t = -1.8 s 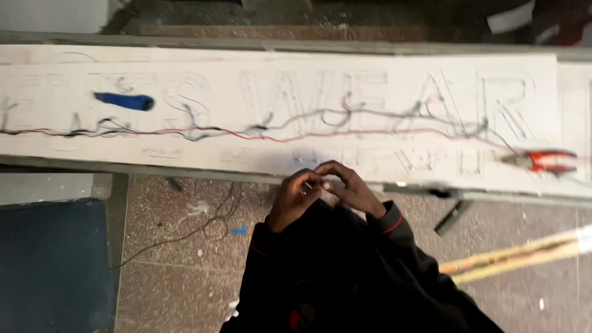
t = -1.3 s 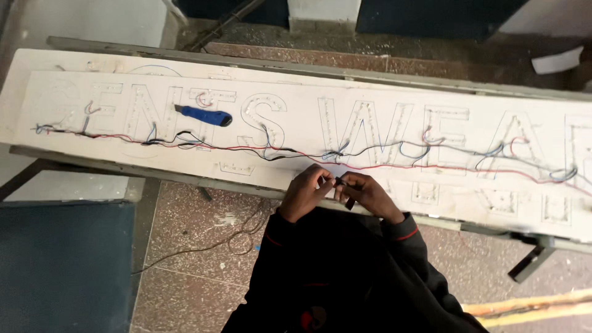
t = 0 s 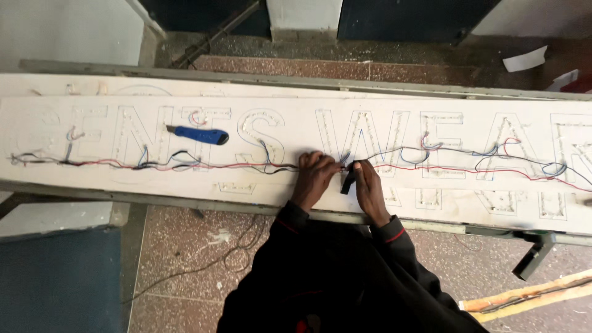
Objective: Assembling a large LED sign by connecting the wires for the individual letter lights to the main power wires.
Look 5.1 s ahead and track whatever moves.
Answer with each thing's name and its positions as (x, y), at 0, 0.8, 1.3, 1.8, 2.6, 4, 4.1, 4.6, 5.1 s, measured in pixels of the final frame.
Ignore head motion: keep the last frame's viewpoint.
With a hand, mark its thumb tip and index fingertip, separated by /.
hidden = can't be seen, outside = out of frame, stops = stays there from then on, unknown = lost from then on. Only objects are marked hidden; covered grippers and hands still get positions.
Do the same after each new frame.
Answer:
strip of black electrical tape: (348, 180) (347, 175) (350, 174) (353, 173) (356, 165) (356, 173) (354, 172) (351, 164) (349, 166)
red and black power wires: (340, 166) (345, 158) (347, 158) (348, 158) (345, 155) (345, 156) (344, 158) stops
right hand: (358, 162)/(349, 171) (354, 164)/(347, 157) unknown

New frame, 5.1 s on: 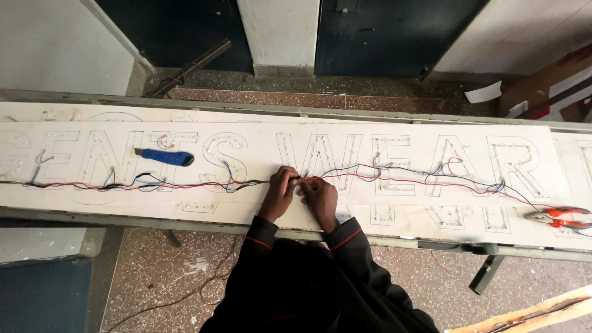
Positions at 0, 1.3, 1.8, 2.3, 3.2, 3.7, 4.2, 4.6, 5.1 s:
strip of black electrical tape: (301, 182) (307, 199) (305, 187) (302, 169) (304, 171) (306, 185) (301, 182) (301, 184) (307, 176)
right hand: (300, 181)/(300, 185) (304, 185)/(305, 185) (304, 182)/(297, 181) (305, 165)/(302, 160) (310, 166)/(306, 161) (313, 183)/(301, 174) (307, 185)/(301, 184) (305, 187)/(303, 184) (313, 176)/(310, 174)

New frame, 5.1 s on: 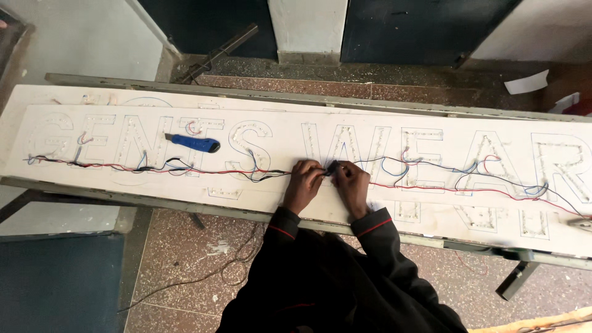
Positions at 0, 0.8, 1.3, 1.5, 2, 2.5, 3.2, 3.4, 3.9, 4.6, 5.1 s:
strip of black electrical tape: (331, 168) (335, 166) (329, 175) (329, 178) (329, 180) (328, 170) (335, 165) (334, 168) (330, 175) (332, 182) (332, 172)
right hand: (337, 169)/(335, 166) (339, 161)/(338, 157) (333, 179)/(334, 166) (336, 181)/(332, 174) (335, 177)/(335, 175) (335, 171)/(333, 170) (336, 164)/(336, 167) (335, 166)/(335, 164) (338, 169)/(335, 160) (333, 183)/(331, 178) (337, 173)/(336, 169)

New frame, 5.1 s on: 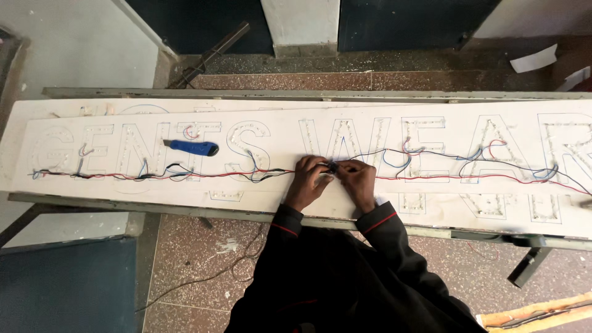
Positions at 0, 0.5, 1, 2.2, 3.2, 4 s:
right hand: (337, 168)/(336, 164) (335, 167)/(335, 163) (337, 162)/(343, 147) (335, 165)/(337, 165) (339, 166)/(338, 160) (333, 175)/(334, 174)

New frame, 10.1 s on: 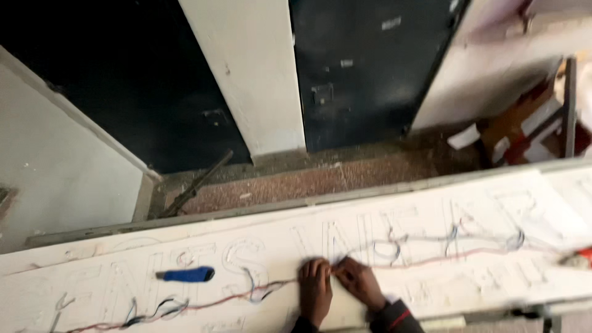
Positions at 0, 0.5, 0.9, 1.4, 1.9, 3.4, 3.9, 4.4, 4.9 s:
strip of black electrical tape: (331, 270) (335, 273) (315, 276) stops
roll of black electrical tape: (539, 310) (539, 310) (539, 310) (537, 310) (535, 309) (515, 320) (449, 330) outside outside
red and black power wires: (331, 270) (336, 273) (320, 278) stops
left hand: (330, 271)/(331, 270) (334, 274)/(332, 274) (388, 294)/(383, 292) (471, 322)/(465, 319) (518, 322)/(510, 309) (444, 332)/(433, 322) outside/(368, 331) outside outside
right hand: (335, 273)/(337, 273) (343, 281)/(340, 275) (426, 285)/(422, 282) (502, 294)/(496, 290) (525, 316)/(525, 308) (517, 325)/(527, 332) outside outside outside

